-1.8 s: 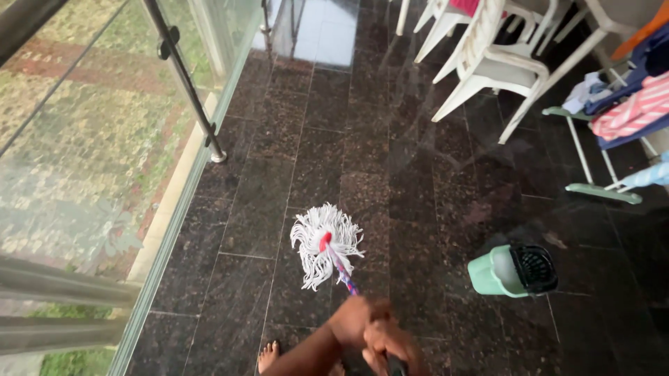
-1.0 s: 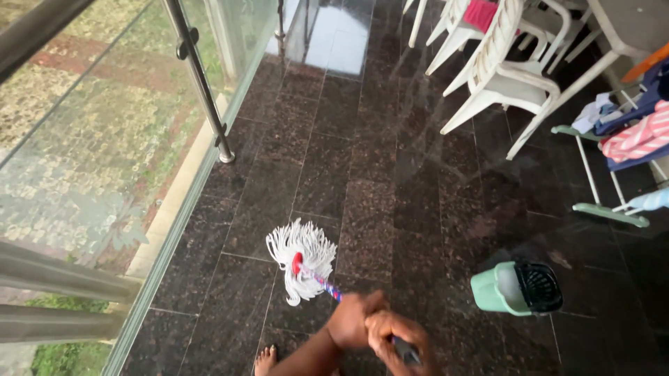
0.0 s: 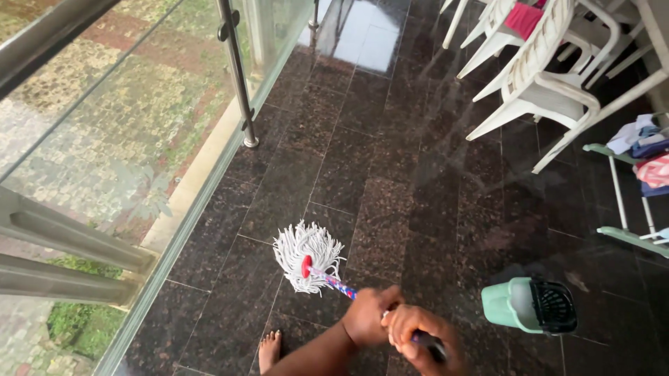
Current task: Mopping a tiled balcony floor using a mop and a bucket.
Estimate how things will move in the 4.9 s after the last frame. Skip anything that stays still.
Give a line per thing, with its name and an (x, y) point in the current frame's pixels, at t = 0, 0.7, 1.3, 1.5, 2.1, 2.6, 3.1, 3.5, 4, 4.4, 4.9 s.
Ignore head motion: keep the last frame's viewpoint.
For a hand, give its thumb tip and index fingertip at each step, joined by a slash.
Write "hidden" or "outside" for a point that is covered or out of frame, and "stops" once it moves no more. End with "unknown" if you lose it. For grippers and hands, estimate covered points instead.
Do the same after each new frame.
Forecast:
white string mop with floral handle: (323, 277) (342, 236) (371, 230) (379, 230) (402, 257) (412, 262) (412, 266) (432, 258) (436, 290) (403, 233) (357, 282)
left hand: (405, 322)/(398, 308) (397, 304)/(393, 299) (411, 269)/(408, 258) (405, 288)/(407, 281) (452, 310)/(447, 293) (437, 339)/(442, 332) (444, 321)/(449, 311) (434, 334)/(439, 326) (489, 348)/(496, 332) (438, 303)/(436, 298) (411, 334)/(416, 323)
right hand: (400, 346)/(405, 346) (389, 325)/(396, 320) (406, 266)/(408, 269) (403, 298)/(407, 298) (457, 300)/(457, 308) (433, 353)/(444, 357) (450, 324)/(451, 326) (440, 354)/(451, 357) (523, 351)/(528, 363) (447, 314)/(450, 321) (439, 352)/(446, 361)

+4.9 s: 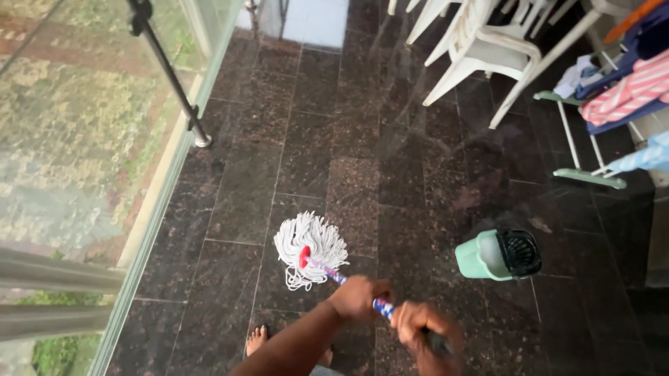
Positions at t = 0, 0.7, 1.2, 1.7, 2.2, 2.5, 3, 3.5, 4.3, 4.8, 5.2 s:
white string mop with floral handle: (321, 267) (277, 251) (257, 251) (235, 244) (249, 222) (285, 247) (280, 215) (246, 280) (192, 266) (207, 303) (254, 229)
left hand: (384, 308)/(388, 296) (350, 292)/(339, 291) (326, 269)/(326, 260) (319, 263)/(308, 257) (392, 261)/(388, 225) (374, 297)/(373, 285) (345, 252)/(344, 242) (348, 306)/(346, 295) (298, 279)/(287, 283) (316, 287)/(305, 285) (328, 260)/(323, 256)
right hand: (403, 322)/(411, 330) (343, 331)/(355, 333) (334, 283)/(339, 288) (319, 296)/(326, 299) (456, 297)/(462, 288) (379, 316)/(379, 310) (345, 268)/(342, 264) (370, 316)/(360, 313) (298, 311)/(295, 306) (328, 306)/(319, 308) (341, 274)/(334, 279)

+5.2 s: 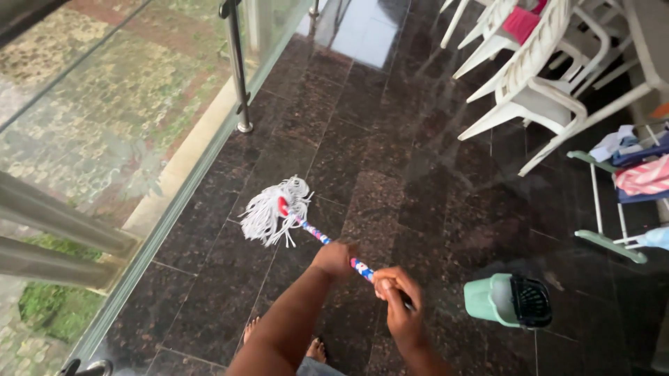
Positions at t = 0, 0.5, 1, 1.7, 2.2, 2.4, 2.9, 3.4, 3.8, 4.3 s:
white string mop with floral handle: (301, 220) (316, 275) (265, 243) (210, 267) (206, 222) (205, 242) (180, 239) (189, 232) (223, 185) (231, 178)
left hand: (358, 265)/(354, 261) (384, 313)/(383, 303) (330, 273)/(332, 266) (294, 263)/(298, 253) (288, 238)/(287, 234) (289, 245)/(287, 243) (257, 235)/(257, 227) (264, 233)/(263, 224) (282, 209)/(279, 203) (282, 205)/(276, 205)
right hand: (387, 280)/(378, 283) (443, 323)/(430, 315) (371, 278)/(363, 282) (323, 237)/(318, 238) (297, 223)/(291, 230) (290, 233)/(285, 240) (224, 208)/(222, 208) (246, 216)/(244, 219) (273, 196)/(272, 203) (259, 197)/(259, 198)

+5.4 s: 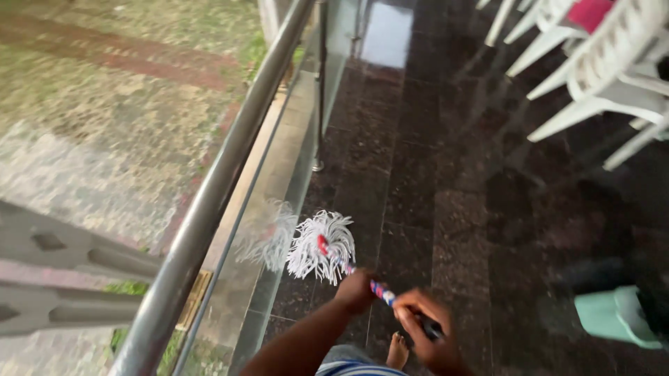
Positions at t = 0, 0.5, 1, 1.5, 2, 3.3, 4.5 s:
white string mop with floral handle: (337, 258) (319, 270) (320, 272) (329, 251) (320, 255) (296, 294) (286, 264)
left hand: (386, 288)/(376, 288) (369, 294)/(363, 292) (371, 306)/(371, 299) (375, 297)/(379, 287) (375, 312)/(363, 311) (364, 335)/(363, 326) (363, 308)/(355, 308)
right hand: (402, 310)/(397, 309) (383, 317)/(382, 317) (386, 313)/(382, 317) (380, 315)/(378, 310) (366, 351)/(363, 341) (358, 365)/(351, 359) (365, 344)/(360, 335)

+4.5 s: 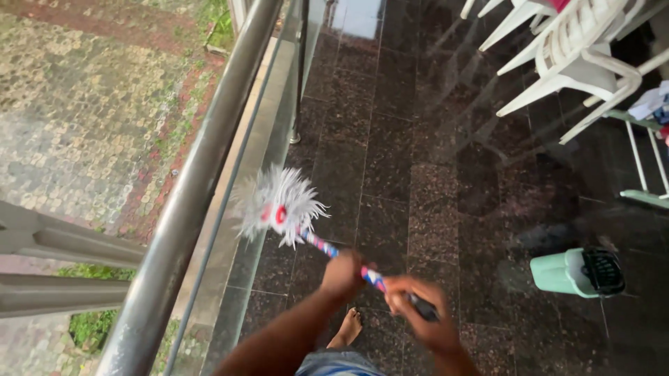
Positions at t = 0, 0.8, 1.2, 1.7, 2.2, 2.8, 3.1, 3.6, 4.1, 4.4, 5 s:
white string mop with floral handle: (302, 232) (339, 194) (337, 220) (300, 216) (278, 239) (258, 305) (270, 267) (279, 227) (311, 214) (314, 232) (319, 189)
left hand: (374, 271)/(364, 272) (367, 252)/(368, 246) (391, 276)/(388, 273) (372, 262)/(365, 262) (352, 263)/(341, 263) (363, 292)/(357, 285) (351, 265)/(351, 255) (358, 247)/(351, 245) (350, 238)/(347, 230) (368, 250)/(363, 250) (358, 229)/(355, 220)
right hand: (393, 299)/(386, 292) (371, 282)/(370, 274) (414, 302)/(409, 292) (393, 288)/(386, 283) (360, 289)/(352, 277) (408, 285)/(395, 275) (389, 275)/(382, 263) (382, 261)/(374, 260) (354, 258)/(350, 250) (378, 273)/(374, 273) (364, 246)/(361, 240)

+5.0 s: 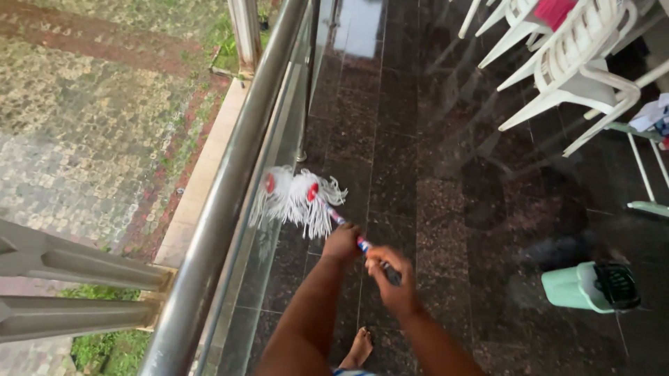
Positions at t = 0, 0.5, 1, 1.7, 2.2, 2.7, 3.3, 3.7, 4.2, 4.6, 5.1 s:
white string mop with floral handle: (326, 207) (339, 266) (340, 203) (344, 231) (365, 241) (377, 208) (383, 272) (383, 278) (389, 272) (375, 254) (359, 226)
left hand: (365, 247)/(362, 238) (402, 311)/(399, 299) (379, 271)/(378, 259) (378, 299)/(380, 288) (412, 319)/(410, 308) (385, 281)/(389, 270) (436, 351)/(429, 339) (433, 358)/(429, 344) (442, 341)/(438, 333) (405, 310)/(405, 304) (414, 304)/(399, 299)
right hand: (372, 268)/(370, 262) (410, 333)/(405, 326) (383, 294)/(380, 287) (378, 332)/(376, 323) (411, 344)/(407, 334) (383, 305)/(382, 297) (431, 373)/(430, 363) (436, 371)/(436, 366) outside/(473, 369) (431, 366)/(426, 355) (428, 350)/(424, 331)

